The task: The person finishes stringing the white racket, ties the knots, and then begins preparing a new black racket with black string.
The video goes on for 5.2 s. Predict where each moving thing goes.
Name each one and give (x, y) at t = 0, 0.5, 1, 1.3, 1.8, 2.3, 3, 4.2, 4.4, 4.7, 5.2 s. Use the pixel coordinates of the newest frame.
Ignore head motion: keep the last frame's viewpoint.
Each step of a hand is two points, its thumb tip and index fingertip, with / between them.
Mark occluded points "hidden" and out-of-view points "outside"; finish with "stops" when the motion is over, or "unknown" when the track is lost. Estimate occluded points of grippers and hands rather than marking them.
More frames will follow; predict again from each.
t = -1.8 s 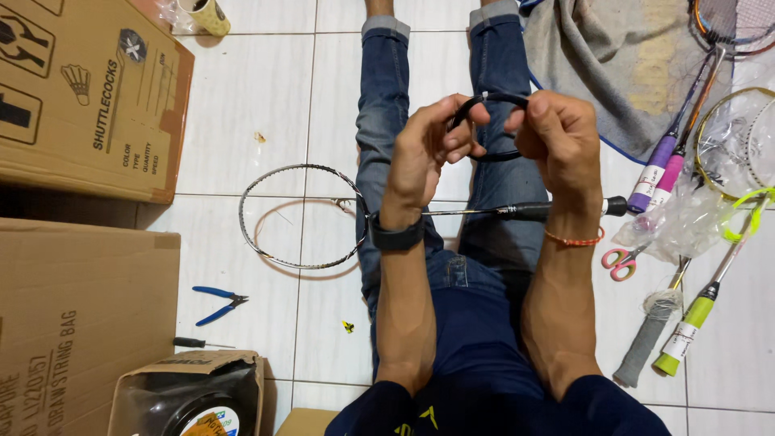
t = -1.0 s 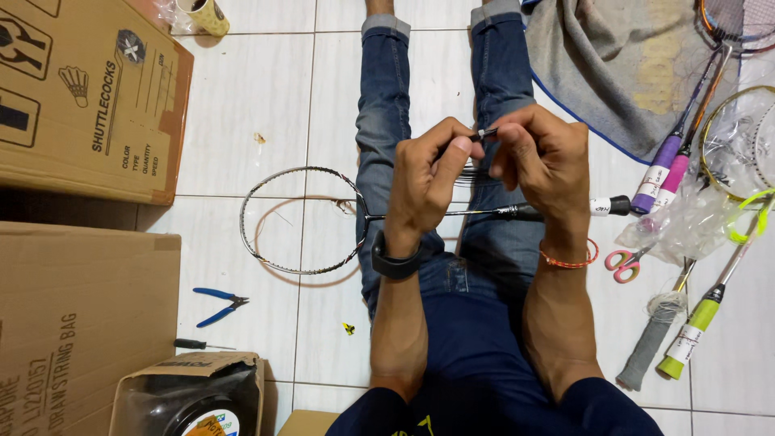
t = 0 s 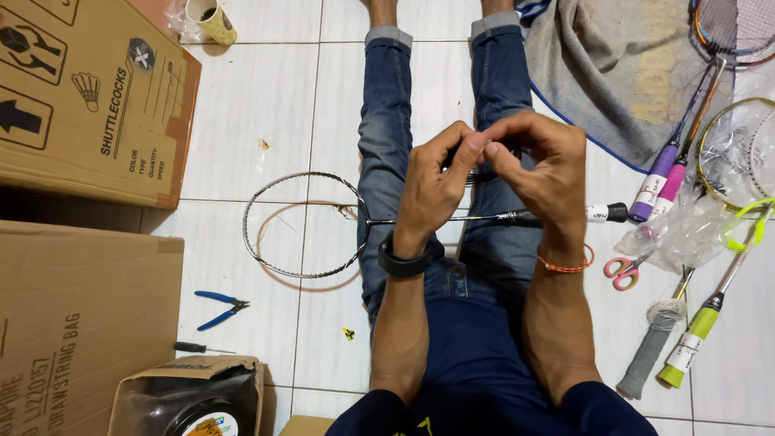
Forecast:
coil of black racket string: (482, 161) (480, 166) (488, 160) (500, 163) (494, 172) (508, 159) (491, 165) (486, 182) (508, 162) (500, 168) (514, 165)
left hand: (480, 132)/(485, 160) (478, 151)/(480, 157) (471, 144)/(478, 166) (491, 164)/(486, 170) (493, 161)/(488, 180) (461, 157)/(462, 177) (495, 175)/(478, 172) (517, 198)/(502, 186) (474, 171)/(475, 190) (483, 176)/(472, 179) (472, 167)/(461, 182)
right hand: (485, 144)/(485, 136) (493, 155)/(498, 145) (516, 148)/(520, 143) (505, 158)/(508, 150) (502, 159)/(503, 152) (563, 141)/(569, 129) (508, 154)/(511, 146) (511, 168)/(513, 162) (556, 165)/(563, 158) (546, 164)/(553, 156) (571, 159)/(596, 149)

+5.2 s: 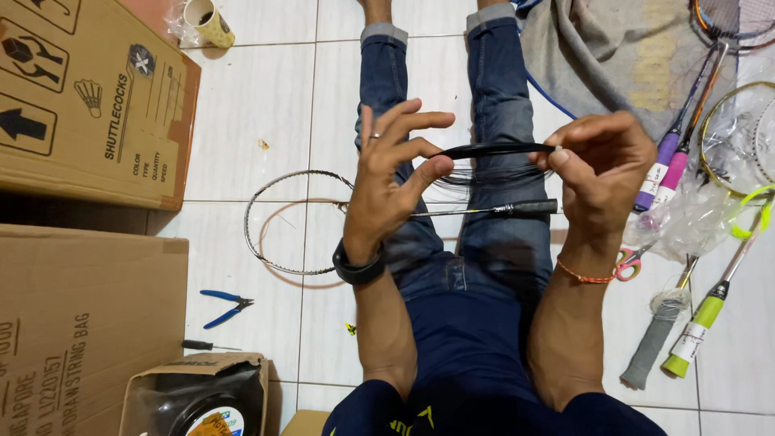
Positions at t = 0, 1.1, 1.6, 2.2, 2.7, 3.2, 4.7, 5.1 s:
coil of black racket string: (494, 157) (491, 161) (476, 177) (490, 162) (479, 175) (474, 182) (469, 175) (498, 161)
left hand: (450, 161)/(443, 175) (451, 159)/(447, 179) (485, 173)/(486, 179) (465, 162)/(461, 182) (482, 172)/(477, 180) (498, 208)/(484, 187) (505, 185)/(494, 179) (449, 164)/(457, 163)
right hand: (550, 149)/(574, 138) (538, 157)/(559, 152) (496, 169)/(510, 162) (517, 162)/(540, 155) (494, 172)/(504, 163) (497, 174)/(505, 164) (490, 169)/(507, 160) (543, 153)/(565, 146)

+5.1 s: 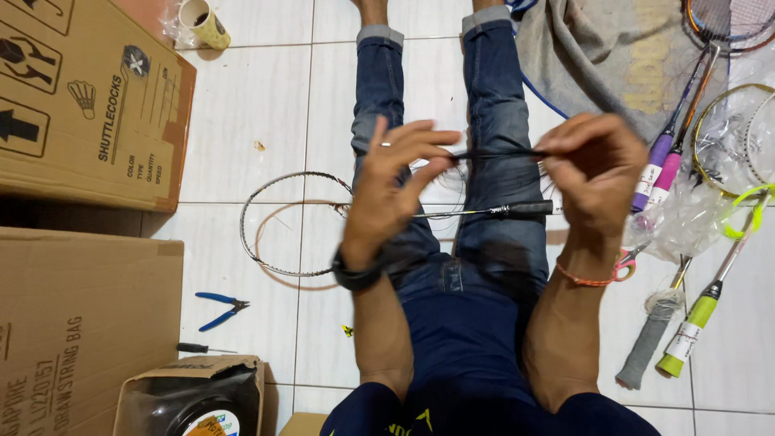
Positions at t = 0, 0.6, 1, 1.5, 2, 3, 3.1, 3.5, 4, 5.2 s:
coil of black racket string: (496, 160) (484, 158) (496, 165) (497, 153) (480, 162) (471, 180) (489, 163) (485, 162) (507, 140) (490, 134)
left hand: (448, 163)/(456, 162) (347, 134)/(364, 99) (490, 197)/(489, 165) (444, 153)/(447, 167) (431, 144)/(432, 98) (497, 186)/(488, 181) (450, 160)/(443, 171) (479, 186)/(469, 151) (474, 134)/(474, 110) (449, 136)/(422, 71)
right hand: (542, 153)/(564, 146) (524, 148)/(542, 141) (530, 153)/(553, 145) (558, 151)/(587, 142) (513, 157)/(533, 148) (495, 172)/(505, 161) (546, 157)/(573, 145) (524, 159)/(544, 148) (552, 142)/(578, 133) (540, 137)/(560, 127)

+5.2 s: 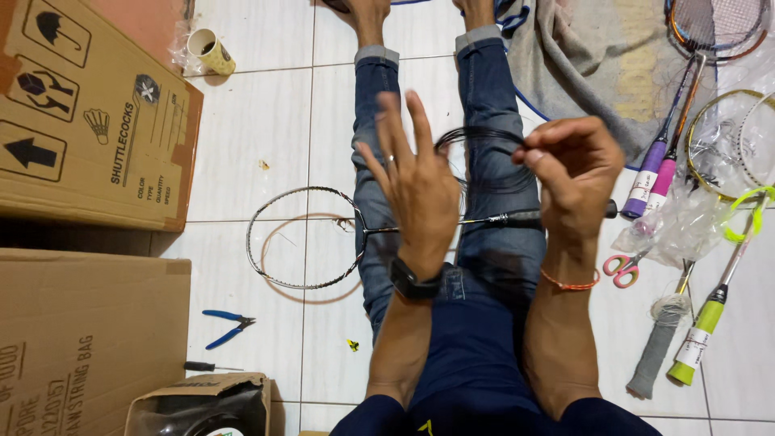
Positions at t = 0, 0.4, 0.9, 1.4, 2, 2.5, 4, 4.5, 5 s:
coil of black racket string: (482, 148) (503, 167) (483, 155) (476, 148) (478, 152) (471, 149) (475, 158) (473, 151) (479, 151)
left hand: (444, 150)/(414, 92) (488, 155)/(511, 106) (474, 148)/(469, 89) (439, 152)/(407, 102) (461, 150)/(438, 94) (423, 152)/(413, 107) (461, 158)/(471, 94) (446, 157)/(435, 98) (447, 149)/(442, 100)
right hand: (529, 149)/(547, 139) (510, 153)/(524, 144) (507, 154)/(520, 145) (520, 149)/(535, 139) (510, 151)/(523, 144) (514, 150)/(529, 140) (500, 159)/(512, 149) (515, 156)/(527, 143) (529, 150)/(542, 137)

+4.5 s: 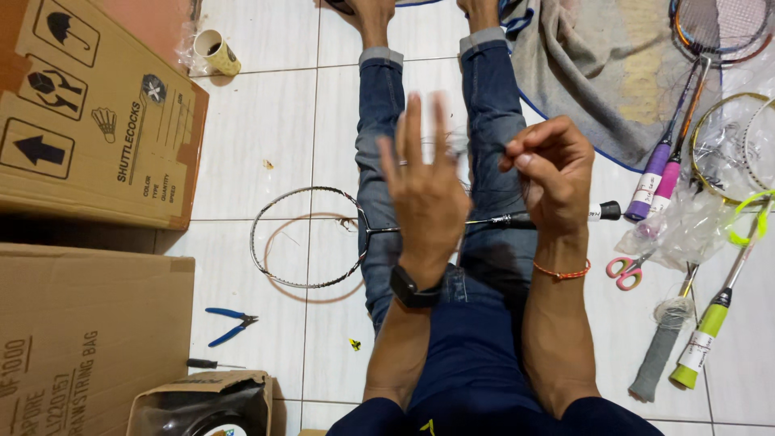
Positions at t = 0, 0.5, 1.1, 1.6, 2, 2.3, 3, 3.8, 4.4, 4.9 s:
coil of black racket string: (477, 151) (485, 151) (486, 155) (489, 154) (497, 152) (496, 150) (461, 172) (457, 177) (446, 185) (345, 75)
left hand: (450, 157)/(441, 98) (452, 148)/(448, 100) (489, 162)/(469, 103) (472, 157)/(453, 99) (477, 163)/(494, 133) (466, 155)/(475, 145) (480, 198)/(472, 181) (450, 171)/(462, 177) (480, 191)/(479, 193) (322, 102)/(336, 92)
right hand: (519, 157)/(531, 144) (533, 150)/(546, 138) (517, 154)/(519, 147) (531, 147)/(544, 143) (518, 151)/(531, 145) (530, 148)/(557, 136) (490, 163)/(510, 151) (498, 163)/(512, 150) (480, 172)/(486, 157) (474, 159)/(476, 196)

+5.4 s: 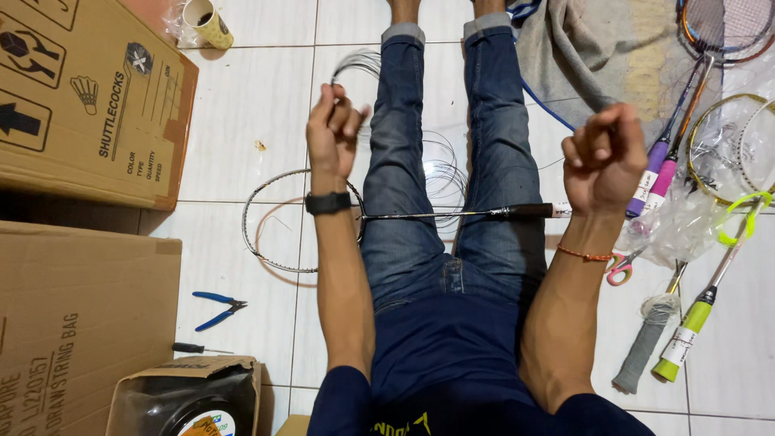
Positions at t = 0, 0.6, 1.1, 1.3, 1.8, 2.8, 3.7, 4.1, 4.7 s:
coil of black racket string: (356, 73) (355, 118) stops
left hand: (324, 87)/(342, 94) (321, 106)/(314, 93) (360, 102)/(355, 76) (462, 131)/(472, 142) (400, 109)/(418, 101) (445, 131)/(461, 125) (412, 96)/(410, 60) (339, 80)/(345, 65) (500, 171)/(490, 115)
right hand: (629, 108)/(606, 120) (591, 113)/(577, 133) (569, 112)/(557, 137) (517, 129)/(510, 152) (591, 119)/(584, 133) (520, 128)/(515, 147) (581, 111)/(569, 127) (694, 108)/(675, 130) (522, 154)/(517, 168)

